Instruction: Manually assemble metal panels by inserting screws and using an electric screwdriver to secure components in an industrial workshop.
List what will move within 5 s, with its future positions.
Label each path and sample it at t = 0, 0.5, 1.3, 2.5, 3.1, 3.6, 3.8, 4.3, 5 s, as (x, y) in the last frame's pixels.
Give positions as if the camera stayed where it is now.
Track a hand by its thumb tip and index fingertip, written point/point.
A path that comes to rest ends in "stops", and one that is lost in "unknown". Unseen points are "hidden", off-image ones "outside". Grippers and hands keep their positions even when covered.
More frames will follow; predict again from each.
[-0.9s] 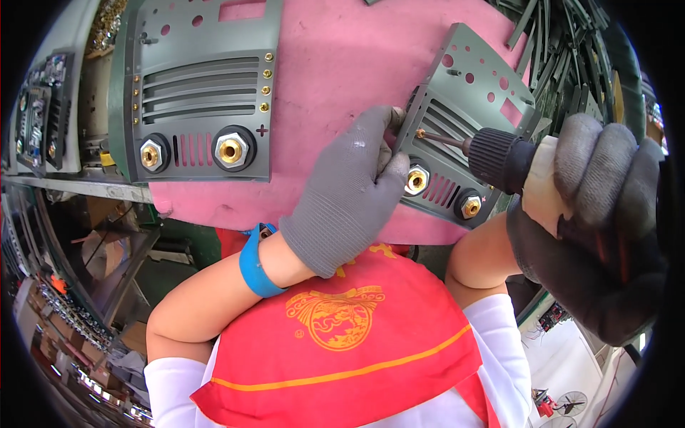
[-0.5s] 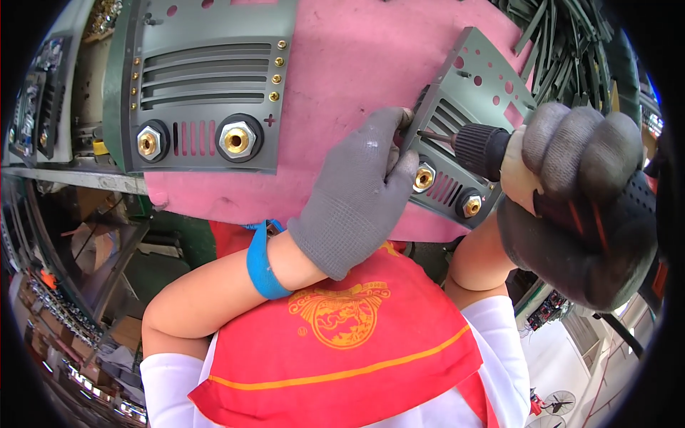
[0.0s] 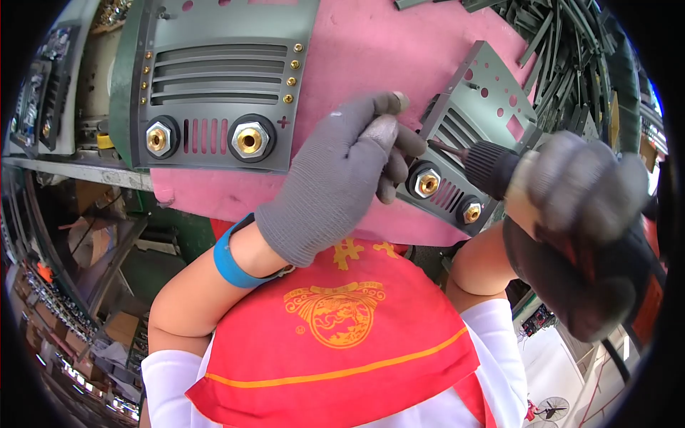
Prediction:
orange and black electric screwdriver: (546, 198) (580, 225) (563, 192) (558, 189) (573, 205) (561, 179) (551, 176) (546, 159) (567, 198)
small brass screw: hidden (436, 130) (456, 127) hidden hidden hidden hidden hidden hidden
small brass screw: hidden hidden hidden hidden (431, 119) (462, 111) (466, 107) hidden hidden
left hand: (395, 113)/(409, 116) (430, 97)/(443, 153) (417, 163)/(414, 108) (398, 92)/(415, 99) (430, 73)/(451, 142) (420, 148)/(421, 92) (421, 140)/(426, 96) (427, 139)/(421, 108) (433, 78)/(460, 95)
right hand: (585, 326)/(561, 224) (593, 373)/(600, 291) (621, 319)/(620, 233) (598, 332)/(638, 229) (624, 333)/(640, 238) (638, 269)/(618, 198) (641, 246)/(605, 167) (610, 278)/(617, 222) (616, 276)/(633, 245)

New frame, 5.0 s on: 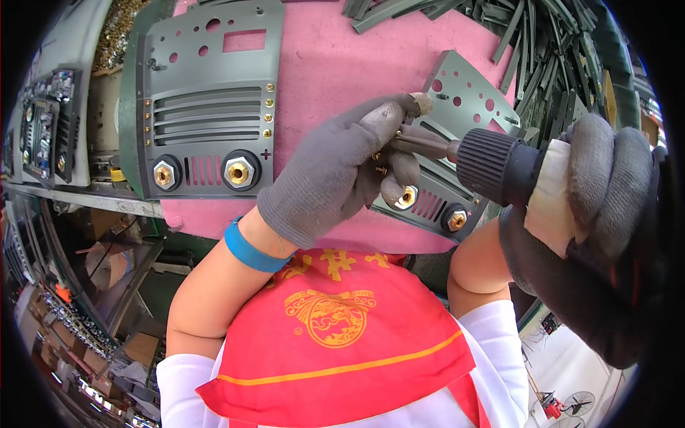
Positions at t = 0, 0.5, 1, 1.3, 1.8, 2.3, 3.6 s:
orange and black electric screwdriver: (551, 190) (549, 194) (561, 200) (565, 202) (537, 154) (547, 130) hidden
gray vented panel with brass sockets: (452, 148) (452, 148) (452, 148) (452, 148) (450, 148) (449, 145) (204, 111)
small brass screw: hidden (399, 135) (401, 136) (403, 140) (412, 112) (404, 104) hidden
left hand: (391, 97)/(428, 106) (389, 97)/(429, 106) (398, 93)/(429, 108) (400, 86)/(427, 108) (403, 159)/(398, 111) (402, 150)/(398, 99) (136, 160)/(139, 134)
right hand: (575, 272)/(607, 233) (603, 296)/(620, 271) (623, 267)/(615, 252) (625, 226)/(604, 211) (613, 126)/(564, 119) (588, 130)/(536, 93) (283, 122)/(310, 49)

